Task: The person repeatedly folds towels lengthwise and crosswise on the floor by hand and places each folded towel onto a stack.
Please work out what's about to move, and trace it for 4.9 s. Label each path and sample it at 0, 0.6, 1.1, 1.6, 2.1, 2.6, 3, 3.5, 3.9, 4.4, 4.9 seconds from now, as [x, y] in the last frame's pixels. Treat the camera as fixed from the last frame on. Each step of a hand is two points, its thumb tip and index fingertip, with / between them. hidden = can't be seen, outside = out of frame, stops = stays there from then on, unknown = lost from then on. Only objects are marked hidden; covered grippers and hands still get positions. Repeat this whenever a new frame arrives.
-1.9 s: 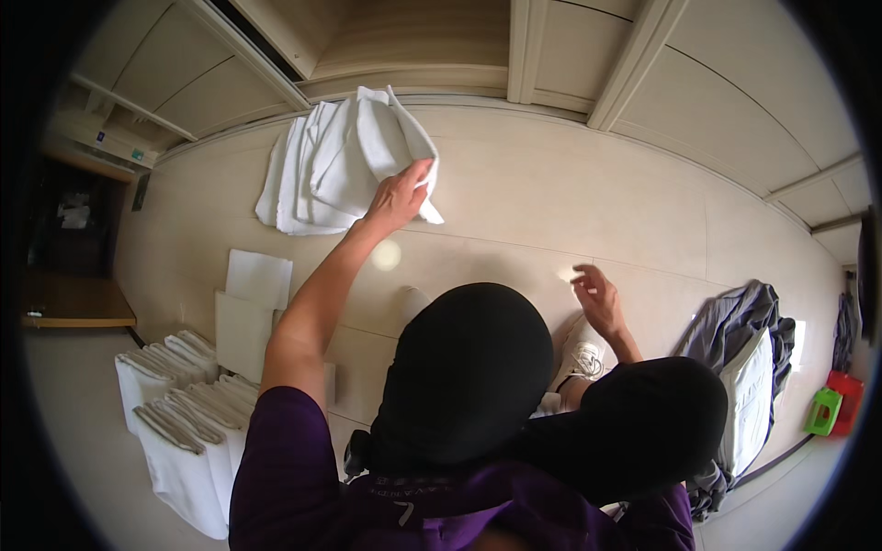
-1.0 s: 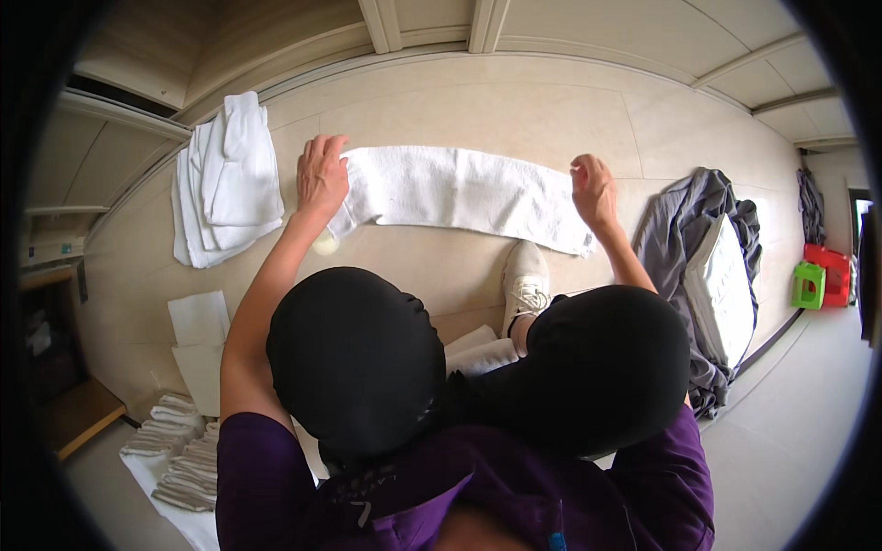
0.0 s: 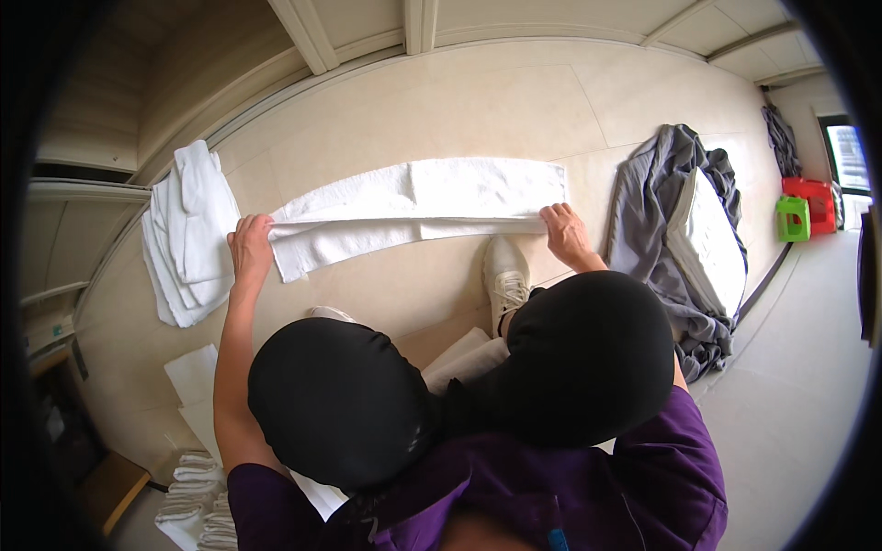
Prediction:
white hand towel: [416, 204] [401, 87] [405, 174] [416, 178] [414, 175] [416, 178] [410, 183] [415, 199] stops
left hand: [262, 222]/[265, 217] [182, 182]/[183, 172] [263, 246]/[261, 241] [274, 210]/[268, 211] [270, 212]/[264, 210] [288, 168]/[292, 149] [279, 194]/[278, 188] [288, 240]/[292, 235] [420, 197]/[409, 167] [311, 225]/[298, 198] [445, 230]/[444, 191]
right hand: [548, 223]/[543, 216] [643, 94]/[638, 89] [578, 180]/[576, 176] [568, 155]/[566, 158] [560, 157]/[560, 163] [542, 122]/[531, 112] [552, 140]/[548, 138] [562, 186]/[549, 179] [429, 198]/[420, 168] [557, 166]/[544, 143] [562, 151]/[569, 149]

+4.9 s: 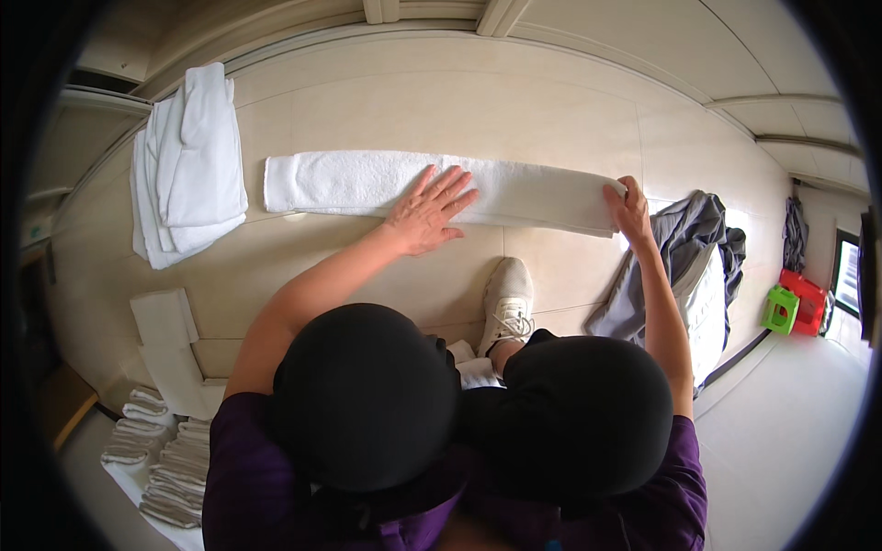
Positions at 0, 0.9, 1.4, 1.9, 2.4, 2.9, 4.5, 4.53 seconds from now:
white hand towel: [444, 187] [406, 182] [380, 189] [334, 165] [350, 168] [392, 194] [236, 364] [229, 371]
left hand: [465, 229]/[476, 188] [415, 174]/[404, 167] [448, 258]/[452, 197] [373, 174]/[377, 174] [376, 183]/[367, 182] [387, 165]/[369, 155] [266, 275]/[267, 256] [249, 298]/[248, 278]
right hand: [607, 189]/[613, 188] [491, 160]/[491, 159] [481, 219]/[491, 225] [433, 159]/[438, 159] [426, 194]/[437, 186] [467, 204]/[469, 190] [417, 232]/[398, 197] [426, 227]/[408, 194]

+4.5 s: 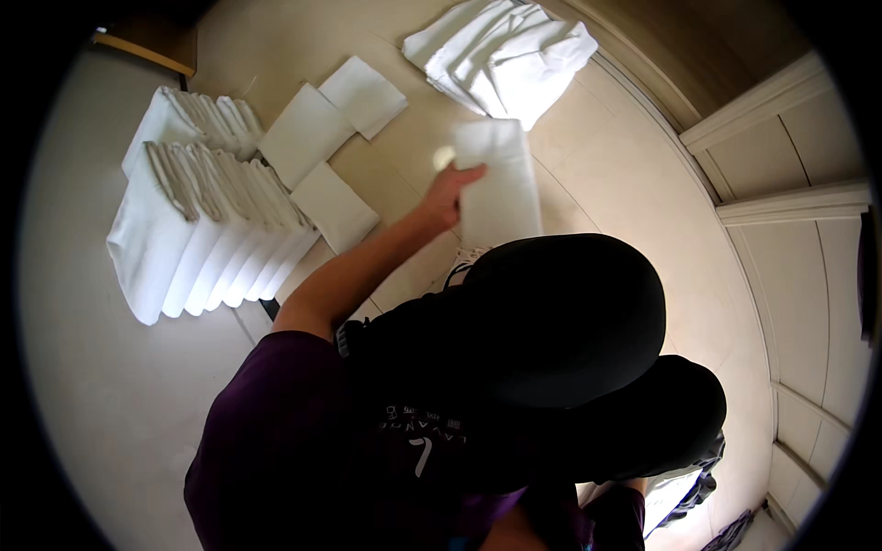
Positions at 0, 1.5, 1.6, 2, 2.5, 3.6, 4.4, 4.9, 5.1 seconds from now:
white hand towel: [496, 182] [315, 205] [316, 203] [311, 185] stops
white hand towel: [535, 66] [535, 66] [535, 66] [535, 66] [558, 67] [628, 255] [606, 266] [606, 280] [631, 248]
left hand: [475, 170]/[479, 161] [378, 226]/[370, 212] [378, 227]/[370, 212] [468, 119]/[464, 119] [560, 92]/[562, 83] [571, 146]/[585, 143] [503, 194]/[509, 197] [556, 164]/[551, 164] [590, 105]/[588, 102]
right hand: [619, 267]/[616, 242] [620, 308]/[618, 294] [621, 309]/[618, 295] [613, 304]/[610, 292] [623, 295]/[625, 280] [679, 340]/[683, 333] [654, 381]/[651, 376] [698, 360]/[697, 357] [725, 325]/[737, 318]

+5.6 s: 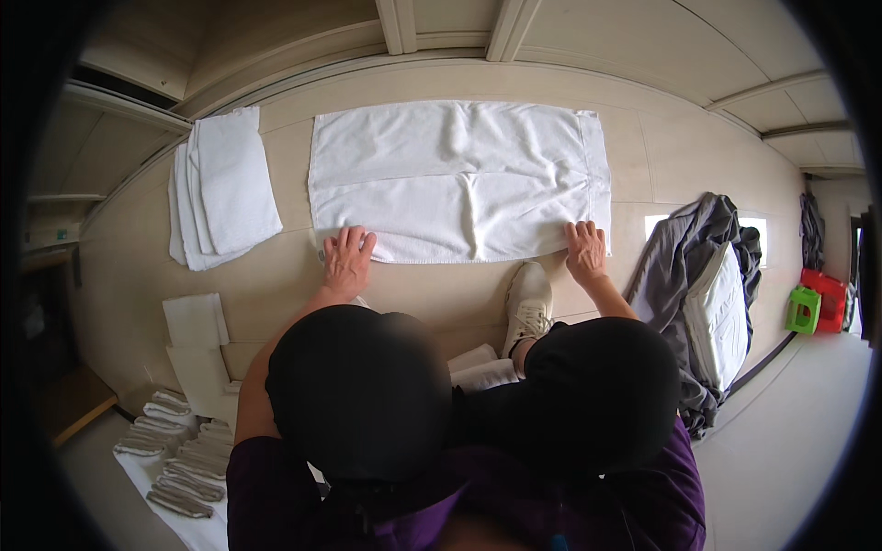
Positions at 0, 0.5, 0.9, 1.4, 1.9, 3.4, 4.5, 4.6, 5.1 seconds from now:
white hand towel: [466, 179] [464, 188] [466, 191] [461, 190] [463, 194] [464, 223] [454, 197] [465, 190] [503, 185]
left hand: [364, 253]/[371, 237] [309, 245]/[314, 241] [317, 202]/[315, 205] [361, 228]/[345, 198] [354, 157]/[354, 141] [448, 235]/[451, 201] [328, 208]/[320, 202] [362, 195]/[345, 189] [431, 187]/[426, 160]
right hand: [575, 244]/[571, 231] [622, 229]/[619, 225] [604, 201]/[606, 205] [553, 220]/[568, 191] [581, 151]/[574, 142] [513, 228]/[516, 199] [444, 243]/[441, 201] [427, 258]/[427, 196] [511, 191]/[509, 168]

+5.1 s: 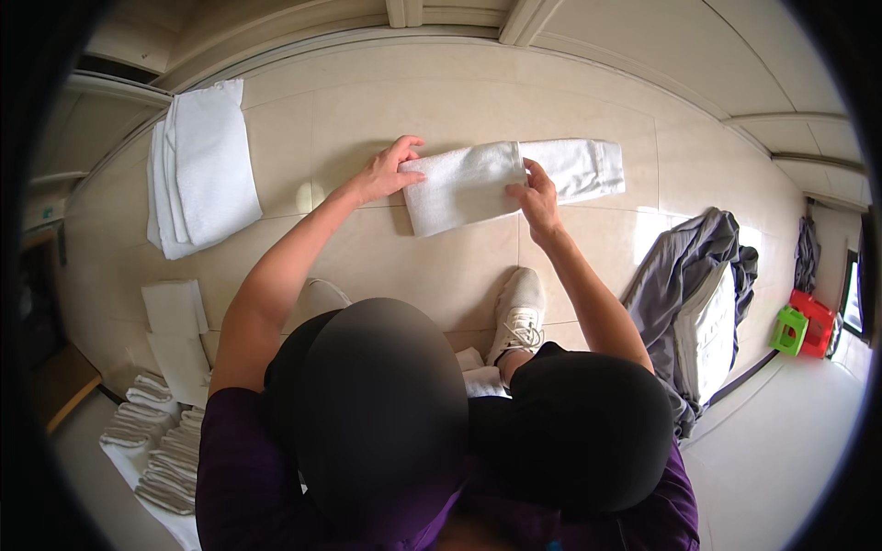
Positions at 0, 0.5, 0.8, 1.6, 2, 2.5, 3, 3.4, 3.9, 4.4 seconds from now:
white hand towel: [503, 179] [503, 177] [507, 180] [520, 164] [462, 212] [458, 221] [460, 223] [466, 227] [423, 203] [158, 308]
left hand: [425, 176]/[422, 146] [454, 214]/[463, 175] [451, 202]/[450, 168] [429, 158]/[436, 151] [424, 190]/[418, 173] [436, 183]/[426, 170] [470, 220]/[475, 176] [456, 205]/[439, 163] [401, 234]/[420, 219] [148, 326]/[151, 309]
right hand: [511, 187]/[511, 161] [509, 190]/[514, 167] [467, 225]/[482, 173] [517, 184]/[514, 183] [478, 231]/[484, 222] [483, 232]/[491, 226] [470, 241]/[478, 204] [482, 228]/[477, 216] [454, 231]/[435, 207] [551, 233]/[551, 216]

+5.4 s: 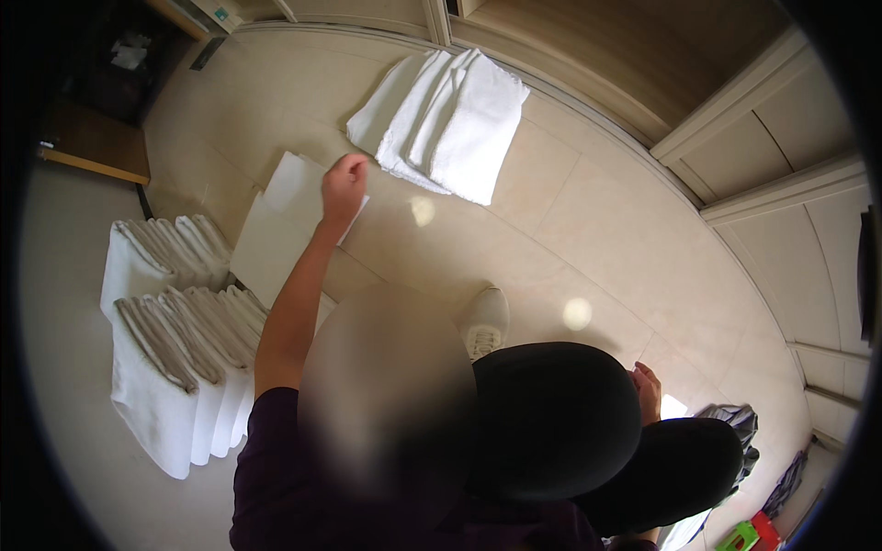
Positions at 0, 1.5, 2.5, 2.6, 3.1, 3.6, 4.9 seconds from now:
white hand towel: [480, 129] [613, 352] [626, 282] [626, 286] [609, 294] [620, 281] [608, 286]
left hand: [362, 165]/[358, 161] [591, 291]/[586, 286] [521, 228]/[534, 222] [520, 228]/[527, 226] [505, 208]/[504, 206] [550, 176]/[565, 164] [500, 197]/[494, 195]
right hand: [638, 370]/[634, 363] [658, 423]/[660, 410] [677, 377]/[678, 368] [670, 383]/[676, 372] [655, 379]/[659, 376] [708, 339]/[719, 326] [680, 369]/[674, 370]

